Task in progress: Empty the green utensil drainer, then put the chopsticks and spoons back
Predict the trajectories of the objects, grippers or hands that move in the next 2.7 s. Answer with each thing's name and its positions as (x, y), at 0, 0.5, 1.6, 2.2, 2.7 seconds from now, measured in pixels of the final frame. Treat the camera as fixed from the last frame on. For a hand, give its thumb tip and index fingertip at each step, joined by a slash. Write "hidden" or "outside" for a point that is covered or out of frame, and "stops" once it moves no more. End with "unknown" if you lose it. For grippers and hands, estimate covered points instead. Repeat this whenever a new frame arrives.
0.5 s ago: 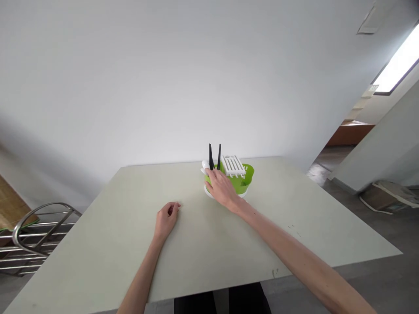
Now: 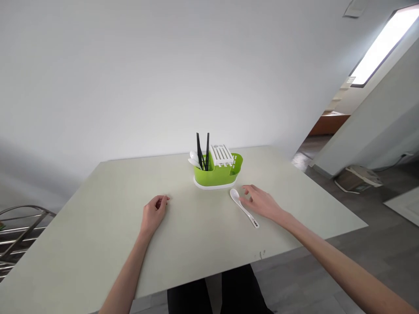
white plastic spoon: (243, 207) (225, 207) (201, 162) (200, 168) (200, 168)
right hand: (242, 196)/(242, 191) (218, 191)/(219, 194) (201, 161)/(200, 161) (211, 175)/(210, 157) (229, 184)/(228, 173)

